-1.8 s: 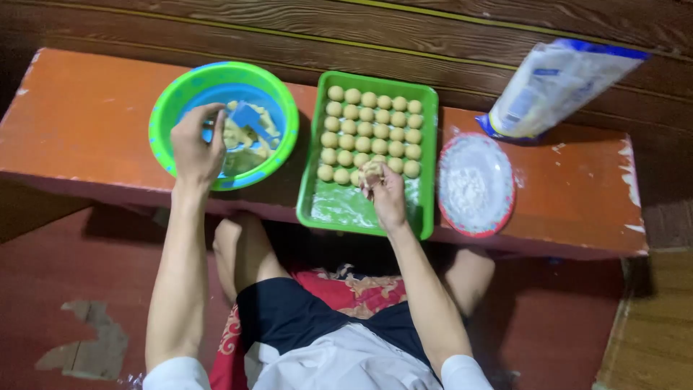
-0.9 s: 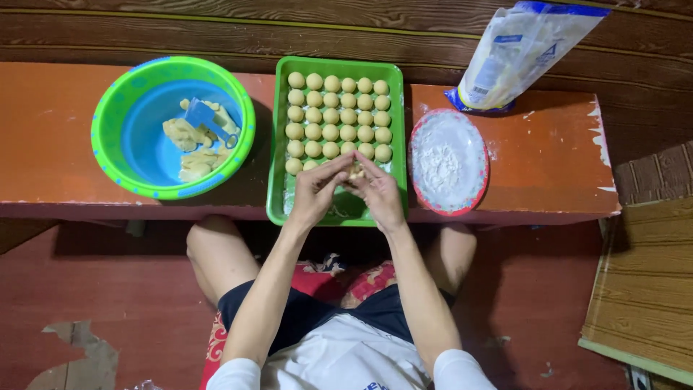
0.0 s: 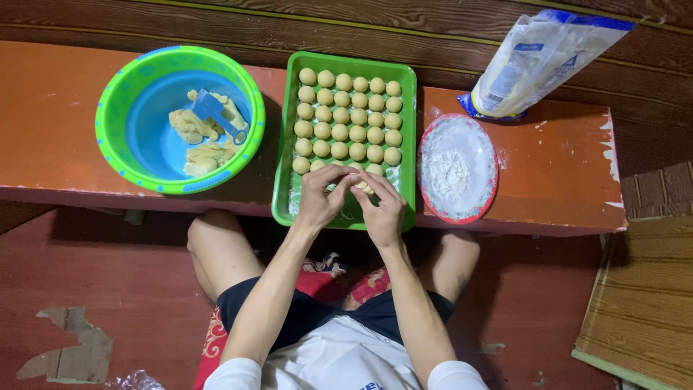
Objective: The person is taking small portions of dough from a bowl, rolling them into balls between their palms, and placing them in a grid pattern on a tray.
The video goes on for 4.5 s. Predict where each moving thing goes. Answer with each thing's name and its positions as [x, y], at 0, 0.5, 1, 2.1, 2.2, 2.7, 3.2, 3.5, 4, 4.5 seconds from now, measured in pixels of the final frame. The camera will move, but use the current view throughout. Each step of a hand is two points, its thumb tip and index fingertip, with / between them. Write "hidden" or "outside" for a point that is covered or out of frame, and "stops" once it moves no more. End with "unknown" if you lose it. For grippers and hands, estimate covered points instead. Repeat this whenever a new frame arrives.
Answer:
pale yellow dough portion: [364, 185] [363, 178] [383, 189] [372, 178] [362, 176] [341, 165] [340, 166] [351, 164] [331, 164] [346, 172]
left hand: [358, 173]/[363, 172] [361, 179]/[365, 168] [323, 158]/[326, 148] [372, 188]/[380, 167] [366, 184]/[373, 162] [354, 172]/[355, 162] [341, 161]/[351, 177] [362, 182]/[353, 141] [339, 160]/[343, 181] [348, 169]/[351, 151]
right hand: [350, 187]/[359, 169] [368, 180]/[363, 166] [373, 179]/[370, 175] [393, 167]/[388, 138] [392, 174]/[376, 145] [354, 178]/[350, 157] [353, 181]/[352, 157] [372, 171]/[365, 149] [384, 171]/[362, 162] [367, 172]/[365, 171]

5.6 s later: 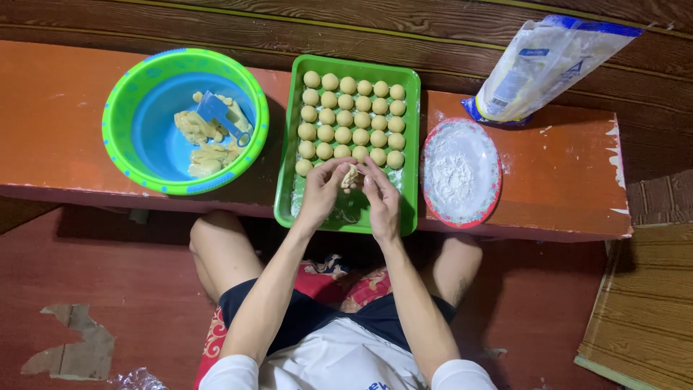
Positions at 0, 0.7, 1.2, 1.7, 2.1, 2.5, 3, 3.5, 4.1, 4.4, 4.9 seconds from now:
pale yellow dough portion: [350, 178] [335, 173] [333, 173] [348, 179] [372, 181] [361, 171] [378, 182] [377, 179] [344, 171] [334, 170] [339, 175]
left hand: [347, 162]/[355, 157] [356, 171]/[347, 173] [326, 158]/[341, 165] [303, 154]/[364, 157] [363, 179]/[377, 160] [332, 166]/[360, 153] [355, 175]/[364, 160] [358, 177]/[360, 156] [353, 174]/[358, 162] [329, 160]/[345, 164] [338, 169]/[348, 175]
right hand: [367, 178]/[366, 156] [368, 174]/[361, 162] [344, 189]/[351, 158] [335, 191]/[343, 157] [375, 169]/[368, 167] [364, 170]/[359, 160] [383, 162]/[376, 171] [369, 177]/[378, 155] [381, 165]/[362, 153] [370, 167]/[360, 157] [373, 168]/[360, 158]

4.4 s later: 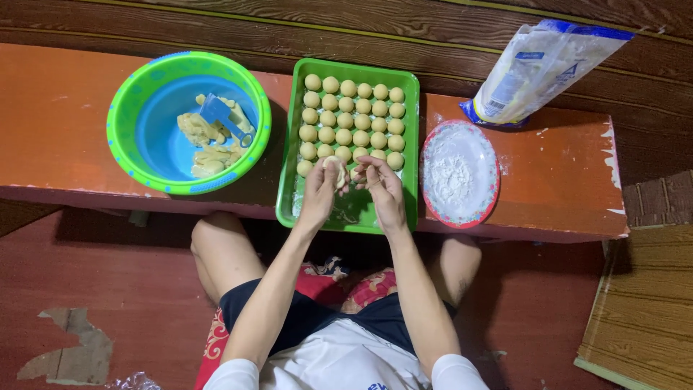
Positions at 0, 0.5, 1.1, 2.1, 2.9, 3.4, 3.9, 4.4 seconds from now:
pale yellow dough portion: [335, 170] [339, 175] [336, 170] [341, 169] [352, 187] [374, 177] [378, 180] [373, 187]
left hand: [330, 160]/[345, 165] [338, 169]/[349, 176] [338, 167]/[348, 176] [337, 166]/[351, 165] [322, 159]/[367, 167] [335, 170]/[359, 160] [348, 172]/[363, 167] [349, 170]/[362, 166]
right hand: [371, 167]/[360, 157] [373, 168]/[361, 159] [366, 170]/[355, 159] [356, 175]/[349, 159] [332, 197]/[337, 161] [369, 173]/[368, 158] [361, 181]/[376, 161] [379, 175]/[366, 177]

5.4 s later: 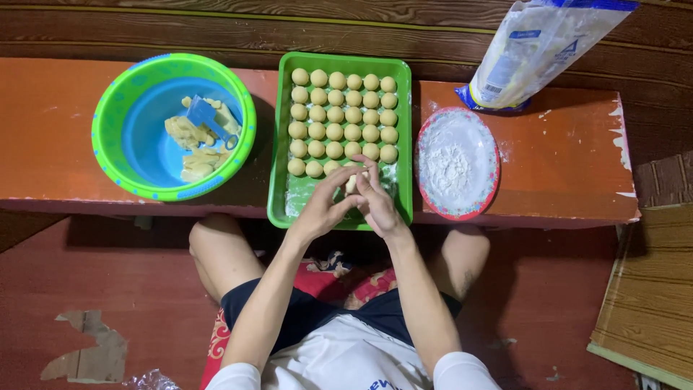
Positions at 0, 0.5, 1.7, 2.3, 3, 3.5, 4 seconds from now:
pale yellow dough portion: [353, 184] [329, 169] [345, 185] [338, 182] [297, 172] [303, 173] [309, 175]
small dough scrap: hidden hidden hidden hidden [350, 188] [194, 119] hidden
left hand: [367, 200]/[369, 170] [327, 167]/[341, 167] [363, 193]/[361, 171] [348, 182]/[344, 175] [312, 160]/[313, 159] [314, 167]/[325, 179] [320, 163]/[312, 141]
right hand: [361, 171]/[353, 156] [348, 179]/[341, 160] [359, 180]/[356, 176] [349, 182]/[356, 168] [351, 185]/[344, 188] [219, 127]/[198, 99] [346, 173]/[343, 160]

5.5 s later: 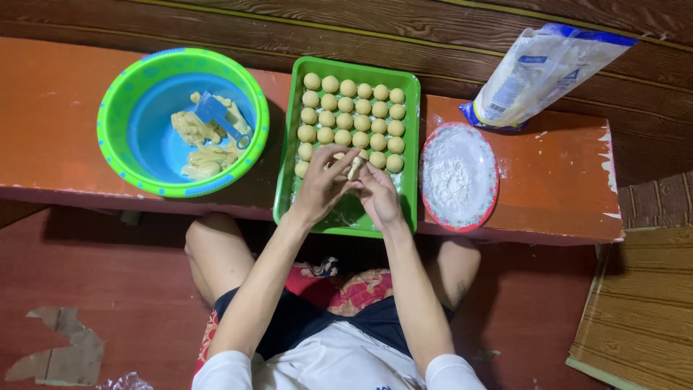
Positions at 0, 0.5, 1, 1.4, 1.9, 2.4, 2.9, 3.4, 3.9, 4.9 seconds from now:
pale yellow dough portion: [353, 166] [335, 169] [330, 165] [330, 163] [327, 162] [351, 174] [337, 173] [346, 173] [360, 174] [341, 172]
left hand: [360, 181]/[358, 148] [332, 154]/[345, 165] [334, 163]/[342, 163] [339, 163]/[340, 162] [327, 157]/[340, 165] [366, 194]/[362, 177] [343, 168]/[348, 178] [317, 173]/[361, 187] [366, 186]/[363, 157] [341, 169]/[352, 156]
right hand: [360, 165]/[347, 154] [331, 176]/[332, 194] [341, 175]/[340, 159] [347, 176]/[339, 152] [338, 177]/[340, 152] [331, 183]/[348, 148] [336, 182]/[336, 153] [337, 180]/[344, 154] [365, 165]/[356, 159] [352, 173]/[347, 146]

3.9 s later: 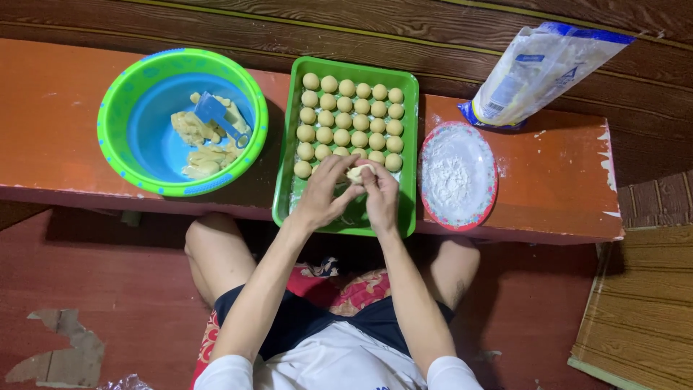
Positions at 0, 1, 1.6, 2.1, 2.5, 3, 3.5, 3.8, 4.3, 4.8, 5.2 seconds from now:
pale yellow dough portion: [358, 174] [339, 173] [350, 173] [359, 182] [346, 181] [347, 176] [348, 178] [335, 179] [339, 170] [341, 165] [344, 172]
left hand: [365, 187]/[361, 157] [340, 170]/[350, 157] [338, 186]/[360, 162] [366, 195]/[369, 165] [360, 184]/[359, 178] [364, 193]/[357, 182] [365, 192]/[365, 170] [351, 177]/[344, 190] [346, 167]/[343, 186] [342, 164]/[347, 185] [360, 172]/[354, 193]
right hand: [364, 165]/[355, 160] [351, 173]/[346, 147] [337, 185]/[352, 151] [359, 176]/[353, 194] [360, 170]/[335, 183] [359, 168]/[343, 204] [363, 163]/[349, 198] [365, 170]/[351, 197] [361, 169]/[348, 196] [359, 167]/[344, 194] [367, 169]/[348, 191]

